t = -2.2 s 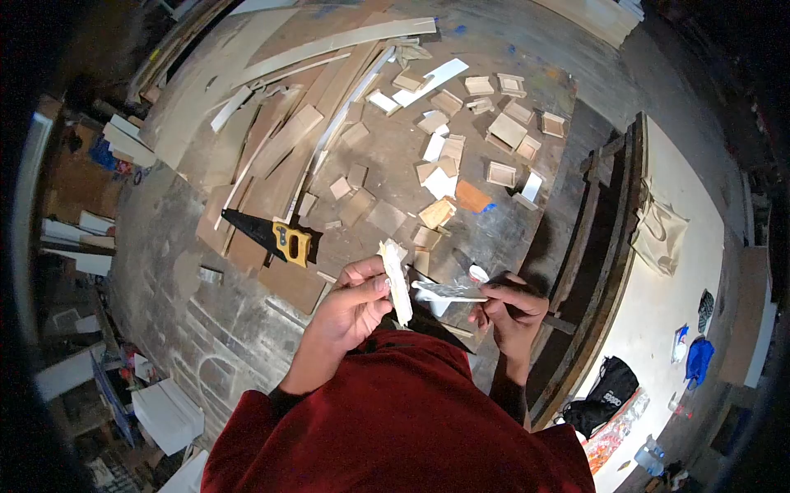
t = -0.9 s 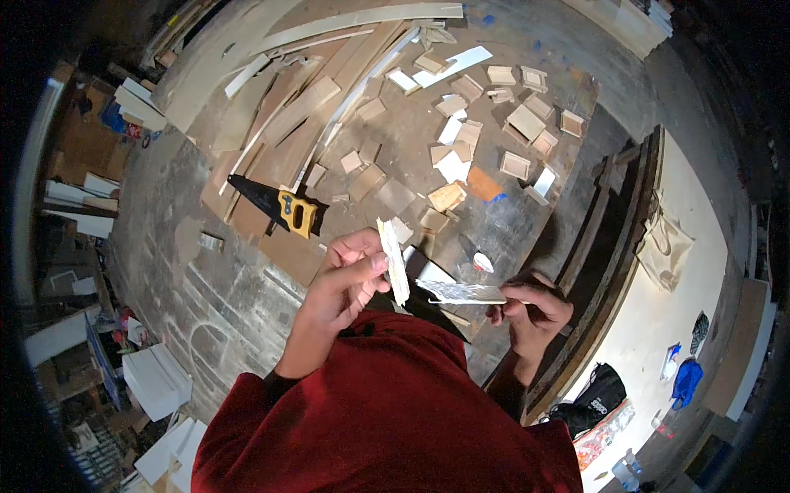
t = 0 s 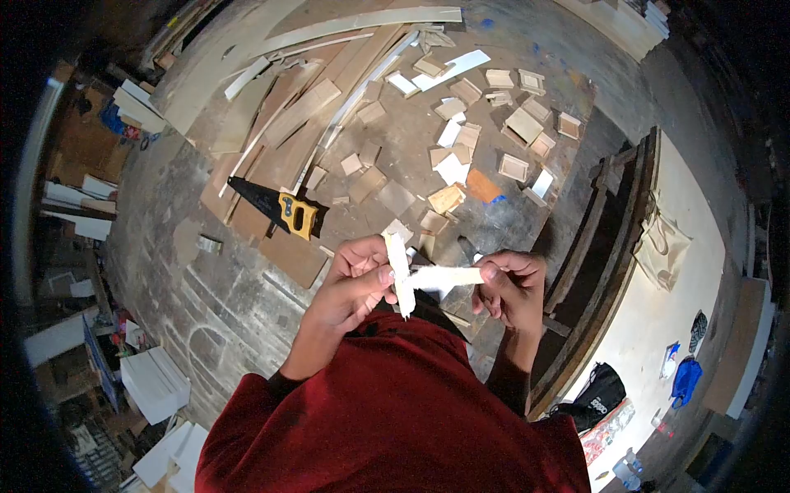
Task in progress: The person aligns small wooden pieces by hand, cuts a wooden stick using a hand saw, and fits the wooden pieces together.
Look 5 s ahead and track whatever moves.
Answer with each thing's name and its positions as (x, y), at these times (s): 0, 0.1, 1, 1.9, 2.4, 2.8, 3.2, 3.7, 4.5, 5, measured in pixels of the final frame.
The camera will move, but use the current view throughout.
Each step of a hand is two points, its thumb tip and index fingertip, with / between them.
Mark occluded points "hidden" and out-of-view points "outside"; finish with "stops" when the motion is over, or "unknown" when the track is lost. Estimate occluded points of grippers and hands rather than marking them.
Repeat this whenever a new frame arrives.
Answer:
short wooden strip: (400, 274) (398, 273) (387, 283) (385, 271) (395, 283) (394, 284) (384, 269) (385, 273) (355, 252) (321, 194)
flat glue spreader: (447, 276) (443, 289) (434, 290) (423, 295) (430, 265) (429, 232) (424, 290) (433, 272) (390, 241) (489, 253)
left hand: (388, 267)/(399, 252) (387, 268)/(397, 252) (376, 279)/(390, 270) (374, 269)/(385, 258) (384, 278)/(397, 268) (385, 281)/(400, 270) (374, 267)/(385, 252) (374, 271)/(382, 259) (346, 248)/(357, 238) (311, 192)/(318, 176)
right hand: (490, 266)/(479, 271) (482, 271)/(473, 276) (474, 268)/(465, 270) (459, 276)/(453, 281) (467, 251)/(459, 253) (467, 231)/(456, 237) (463, 269)/(456, 278) (470, 263)/(461, 273) (429, 229)/(424, 243) (505, 267)/(502, 269)

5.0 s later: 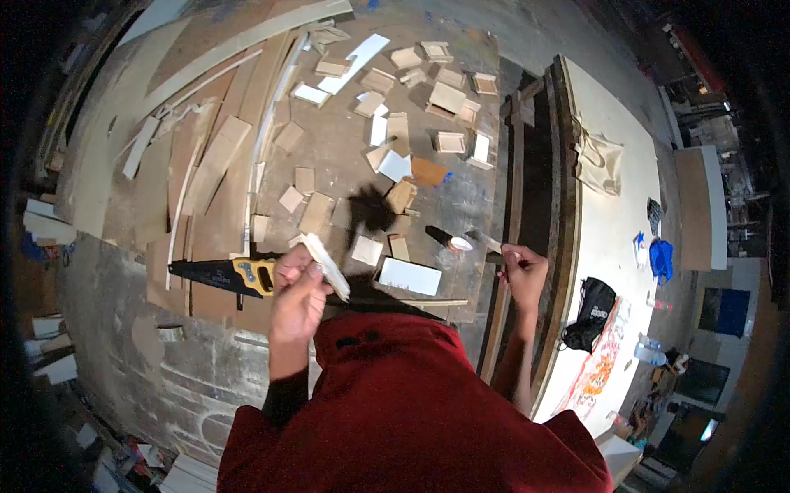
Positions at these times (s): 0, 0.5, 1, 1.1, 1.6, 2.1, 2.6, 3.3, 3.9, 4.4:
short wooden strip: (326, 265) (291, 255) (268, 258) (265, 256) (244, 267) (266, 265) (353, 242) (377, 250) stops
square plywood panel: (351, 216) (351, 216) (351, 216) (351, 216) (351, 216) (349, 212) (395, 238) (409, 255) stops
left hand: (312, 267)/(311, 246) (281, 255)/(280, 244) (258, 259)/(260, 253) (256, 255)/(258, 251) (237, 268)/(238, 263) (259, 265)/(259, 257) (350, 260)/(346, 245) (377, 259)/(371, 247) (377, 256)/(370, 244) (382, 254)/(371, 242)
right hand: (505, 249)/(502, 251) (482, 249)/(482, 247) (472, 243)/(488, 234) (443, 237)/(456, 223) (352, 231)/(353, 207) (357, 225)/(363, 212) (403, 243)/(402, 237) (409, 257)/(411, 242) (408, 255)/(411, 248) (412, 256)/(414, 248)

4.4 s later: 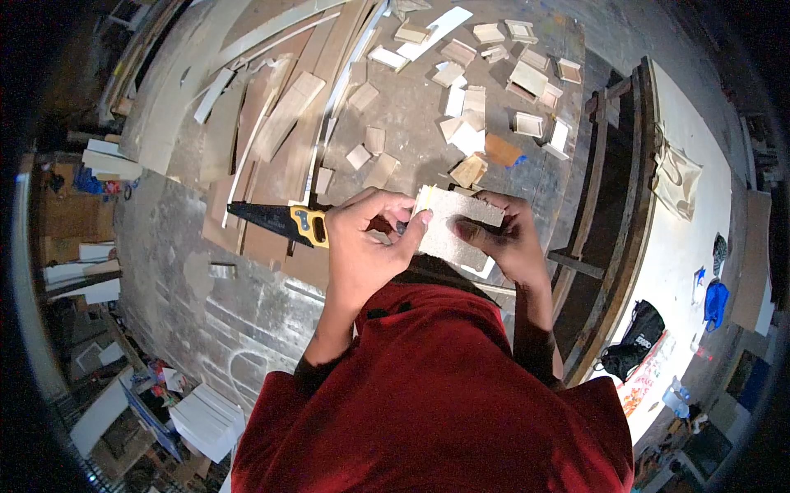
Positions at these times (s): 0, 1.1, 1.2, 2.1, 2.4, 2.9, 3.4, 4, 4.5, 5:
short wooden strip: (422, 208) (419, 211) (419, 211) (423, 211) (430, 217) (431, 229) (419, 224) (405, 223) (318, 243) (289, 224)
square plywood panel: (459, 227) (456, 229) (456, 228) (456, 229) (451, 246) (445, 248) (436, 255) (422, 256) (340, 254) (316, 226)
left hand: (423, 216)/(413, 202) (416, 222)/(410, 214) (414, 222)/(410, 214) (421, 221)/(418, 219) (422, 230)/(419, 228) (422, 245)/(416, 233) (403, 235)/(398, 229) (390, 232)/(392, 236) (309, 244)/(313, 245) (284, 233)/(288, 230)
right hand: (456, 225)/(460, 218) (454, 230)/(458, 219) (455, 230)/(457, 218) (454, 230)/(455, 215) (456, 221)/(456, 207) (448, 219)/(447, 210) (443, 208)/(444, 215) (422, 214)/(426, 221) (441, 230)/(445, 230) (419, 243)/(431, 244)

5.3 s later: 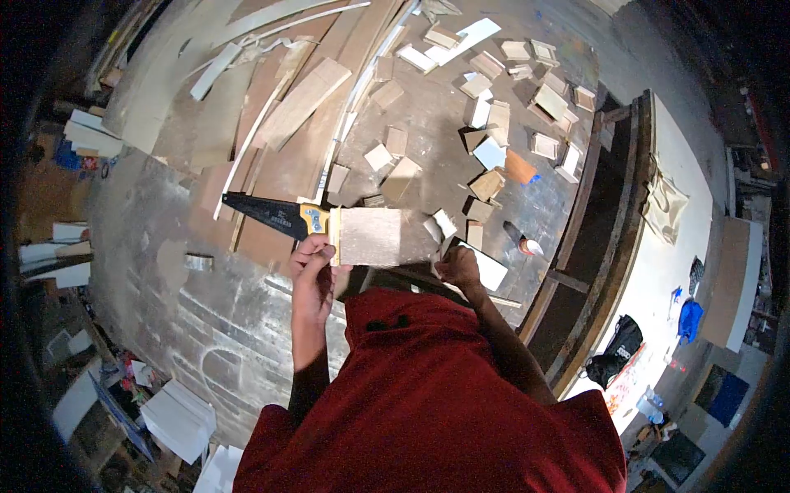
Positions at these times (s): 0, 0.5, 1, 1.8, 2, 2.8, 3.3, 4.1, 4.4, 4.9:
short wooden strip: (334, 237) (417, 243) (496, 276) (479, 266) (458, 241) (461, 207) (514, 236) (535, 279) (512, 285) (443, 281)
square plywood panel: (369, 237) (457, 245) (532, 271) (514, 269) (490, 244) (490, 237) (521, 283) (539, 322) (519, 327) (428, 321)
small thin wooden stick: (443, 250) (535, 265) (523, 284) (502, 306) (501, 273) (574, 258) (530, 269) (560, 305) (543, 304) (524, 257)
left hand: (327, 249)/(333, 242) (410, 262)/(410, 253) (487, 297)/(483, 288) (468, 288)/(464, 277) (448, 254)/(446, 247) (440, 225)/(443, 218) (493, 254)/(493, 242) (508, 299)/(513, 286) (489, 300)/(492, 289) (429, 277)/(436, 269)
right hand: (442, 261)/(452, 260) (539, 284)/(538, 268) (532, 308)/(527, 287) (514, 335)/(510, 300) (514, 298)/(512, 270) (550, 263)/(562, 246) (535, 287)/(539, 263) (563, 316)/(566, 304) (551, 307)/(553, 294) (487, 294)/(503, 273)

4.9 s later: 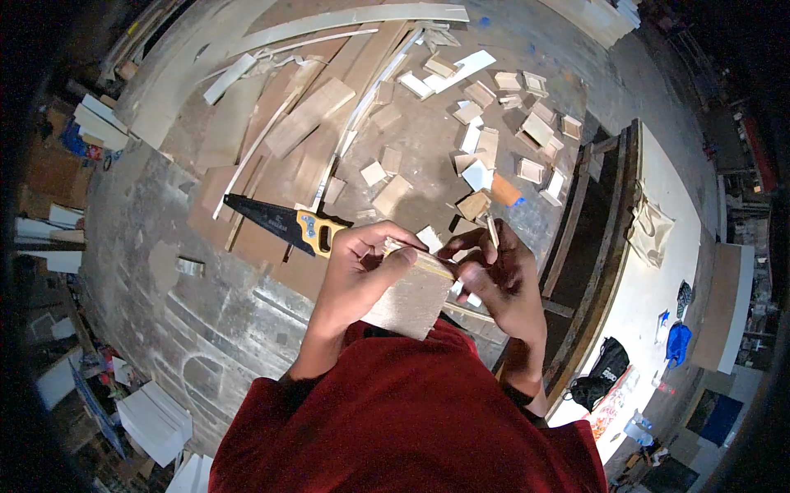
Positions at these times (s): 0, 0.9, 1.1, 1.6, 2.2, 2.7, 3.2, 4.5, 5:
short wooden strip: (422, 259) (295, 185) (259, 193) (325, 218) (390, 231) (416, 236) (439, 271) (432, 302) (437, 294)
square plywood panel: (407, 295) (304, 219) (271, 220) (329, 245) (385, 258) (407, 264) (430, 306) (424, 325) (427, 323)
small thin wooden stick: (491, 232) (487, 218) (451, 257) (436, 220) stops
long wooden stick: hidden (417, 290) (417, 290) (417, 290) (442, 301) (515, 312) (504, 254) (514, 320) (517, 316)
left hand: (410, 254)/(417, 247) (267, 193)/(271, 191) (240, 202)/(245, 200) (305, 220)/(309, 221) (374, 230)/(371, 237) (401, 234)/(392, 242) (427, 287)/(423, 273) (418, 304)/(427, 285) (424, 294)/(428, 281)
right hand: (459, 263)/(474, 250) (480, 219)/(476, 226) (451, 256)/(460, 261) (452, 280)/(466, 273) (502, 314)/(495, 321) (626, 324)/(624, 303) (509, 295)/(515, 271) (467, 325)/(481, 306) (471, 315)/(482, 304)

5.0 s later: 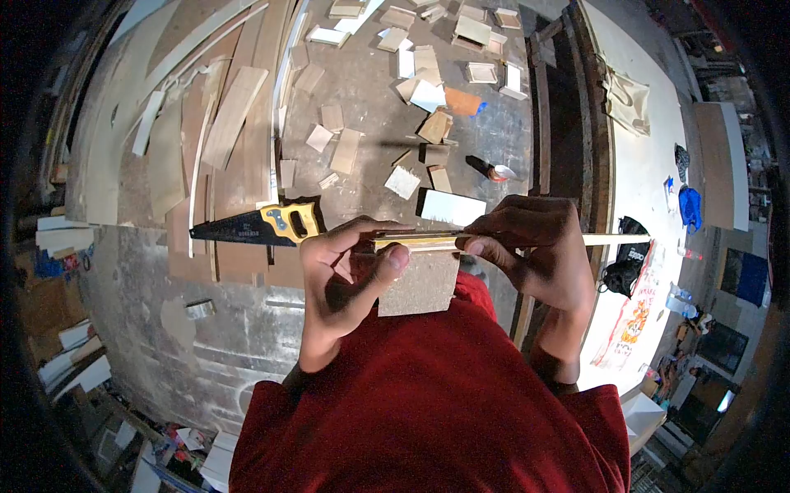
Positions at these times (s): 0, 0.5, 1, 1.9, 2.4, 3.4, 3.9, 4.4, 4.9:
short wooden strip: (417, 243) (413, 238) (415, 233) (423, 231) (428, 230) (426, 234) (367, 196) (373, 193) hidden
square plywood panel: (418, 281) (411, 276) (411, 273) (421, 278) (424, 278) (420, 273) (373, 215) (373, 207) (373, 207)
long wooden stick: (525, 240) (526, 239) (528, 239) (522, 232) (525, 233) (530, 231) (577, 194) (607, 216) (408, 180)
left hand: (400, 249)/(400, 231) (396, 240)/(394, 229) (402, 231)/(398, 232) (411, 250)/(403, 237) (417, 249)/(408, 242) (419, 247)/(411, 237) (367, 204)/(360, 199) (373, 196)/(349, 194) (406, 189)/(404, 174)
right hand: (467, 252)/(476, 234) (477, 236)/(473, 227) (467, 236)/(458, 228) (471, 234)/(466, 223) (477, 232)/(472, 223) (492, 234)/(488, 227) (581, 200)/(580, 203) (609, 199)/(606, 198) (420, 187)/(423, 180)

